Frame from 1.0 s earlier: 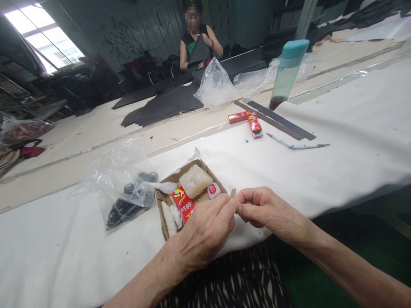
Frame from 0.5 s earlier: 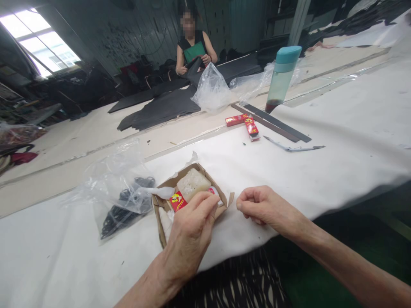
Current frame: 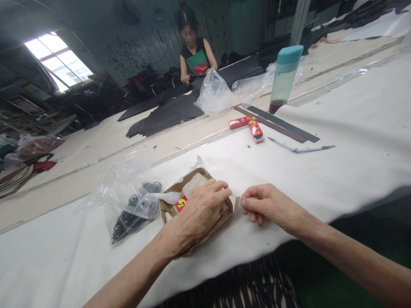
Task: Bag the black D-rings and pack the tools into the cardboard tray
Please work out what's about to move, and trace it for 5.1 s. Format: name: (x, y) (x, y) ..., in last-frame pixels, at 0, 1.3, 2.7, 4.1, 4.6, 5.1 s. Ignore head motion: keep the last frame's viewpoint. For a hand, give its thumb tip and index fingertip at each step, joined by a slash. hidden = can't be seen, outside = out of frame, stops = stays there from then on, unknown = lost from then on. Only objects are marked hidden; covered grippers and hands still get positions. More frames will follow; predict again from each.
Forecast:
brown cardboard tray with tools: (195, 211) (192, 209) (206, 203) (198, 207) stops
right hand: (245, 206)/(245, 212) (232, 202)/(233, 204) (238, 207)/(237, 212) (233, 207)/(232, 211) stops

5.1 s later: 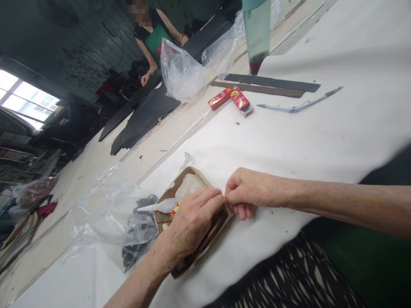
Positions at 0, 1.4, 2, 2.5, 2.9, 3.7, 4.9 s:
left hand: (221, 204)/(226, 208) (219, 205)/(227, 208) (220, 206)/(228, 208) (219, 206)/(226, 210) (221, 206)/(223, 212) (222, 209)/(227, 214) (223, 211)/(217, 216)
right hand: (234, 205)/(235, 211) (235, 208)/(231, 214) (233, 209)/(231, 216) (234, 208)/(231, 213) (236, 208)/(235, 216) (234, 212)/(235, 224) (222, 222)/(229, 221)

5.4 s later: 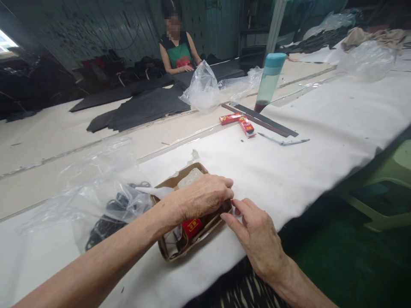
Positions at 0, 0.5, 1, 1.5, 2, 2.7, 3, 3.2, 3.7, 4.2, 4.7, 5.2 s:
brown cardboard tray with tools: (191, 212) (191, 211) (190, 212) (189, 214) (209, 234) stops
left hand: (227, 201)/(221, 206) (227, 202)/(222, 206) (227, 203)/(221, 206) (224, 199)/(221, 204) (218, 184)/(225, 187) (218, 186)/(226, 188) (218, 187)/(227, 189) (218, 188)/(226, 190) stops
right hand: (224, 213)/(228, 213) (225, 213)/(228, 212) (224, 214)/(228, 214) (228, 210)/(230, 217) (238, 187)/(231, 192) (232, 187)/(227, 188) stops

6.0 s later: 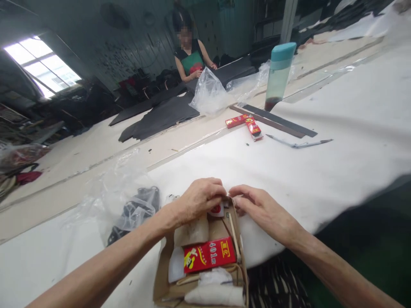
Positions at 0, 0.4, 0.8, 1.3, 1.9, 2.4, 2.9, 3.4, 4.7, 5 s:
brown cardboard tray with tools: (202, 254) (212, 238) (216, 231) (217, 232) (213, 236) (212, 236) (211, 236) (212, 236) (209, 239) (205, 249)
left hand: (220, 198)/(226, 205) (223, 199)/(226, 209) (222, 202)/(229, 207) (222, 204)/(229, 208) (222, 206)/(228, 211) (222, 206)/(227, 211) (223, 204)/(229, 209) stops
right hand: (236, 201)/(226, 200) (252, 197)/(245, 197) (250, 204)/(244, 204) (246, 205)/(241, 205) (244, 203)/(239, 204) (246, 204)/(238, 209) (245, 204)/(240, 207) (243, 205)/(239, 208) (244, 205)/(239, 206) (238, 211)/(239, 204)

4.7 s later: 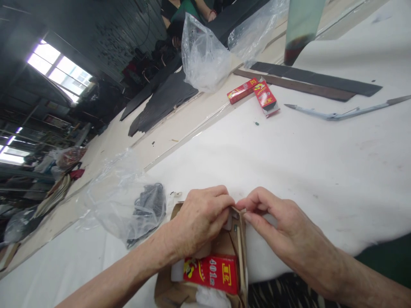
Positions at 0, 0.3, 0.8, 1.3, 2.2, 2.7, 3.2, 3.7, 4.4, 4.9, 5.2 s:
brown cardboard tray with tools: (203, 258) (200, 266) (202, 271) (209, 263) (218, 263) (219, 265) (213, 266) (211, 269) (202, 240) (196, 242) (208, 239)
left hand: (225, 207)/(233, 215) (224, 205)/(233, 213) (226, 208)/(234, 211) (224, 212)/(233, 215) (224, 211)/(230, 215) (224, 213)/(230, 218) (214, 214)/(225, 216) (219, 215)/(225, 217) (226, 197)/(237, 200) (232, 216)/(243, 222) (231, 214)/(245, 208)
right hand: (247, 214)/(241, 215) (239, 223)/(241, 212) (243, 226)/(240, 216) (240, 217)/(241, 213) (236, 212)/(244, 205) (238, 212)/(242, 207) (239, 215)/(238, 209) (237, 216)/(238, 212) (242, 208)/(243, 205) (257, 235)/(245, 230) (265, 227)/(250, 224)

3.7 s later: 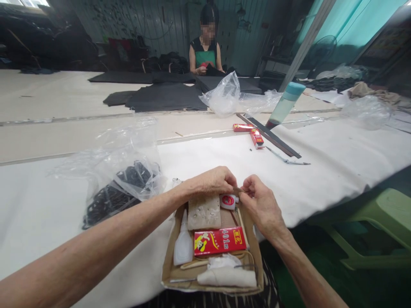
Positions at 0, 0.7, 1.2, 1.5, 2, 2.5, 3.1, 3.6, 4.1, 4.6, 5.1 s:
brown cardboard tray with tools: (213, 240) (207, 215) (218, 205) (238, 196) (237, 192) (233, 197) (234, 196) (235, 195) (235, 196) (238, 195) (234, 196)
left hand: (231, 193)/(232, 197) (234, 184)/(239, 189) (243, 194)/(246, 201) (246, 188)/(254, 188) (250, 210)/(251, 205) (254, 207)/(252, 209) (254, 205)/(251, 210) (253, 205)/(251, 212) (253, 205)/(250, 212) (254, 204)/(252, 211) (251, 205)/(248, 212)
right hand: (244, 195)/(245, 193) (248, 190)/(250, 188) (262, 203)/(250, 203) (264, 200)/(253, 200) (260, 208)/(252, 207) (257, 201)/(252, 204) (255, 201)/(253, 205) (257, 202)/(262, 203) (257, 200)/(260, 203) (260, 200)/(267, 201) (258, 201)/(263, 201)

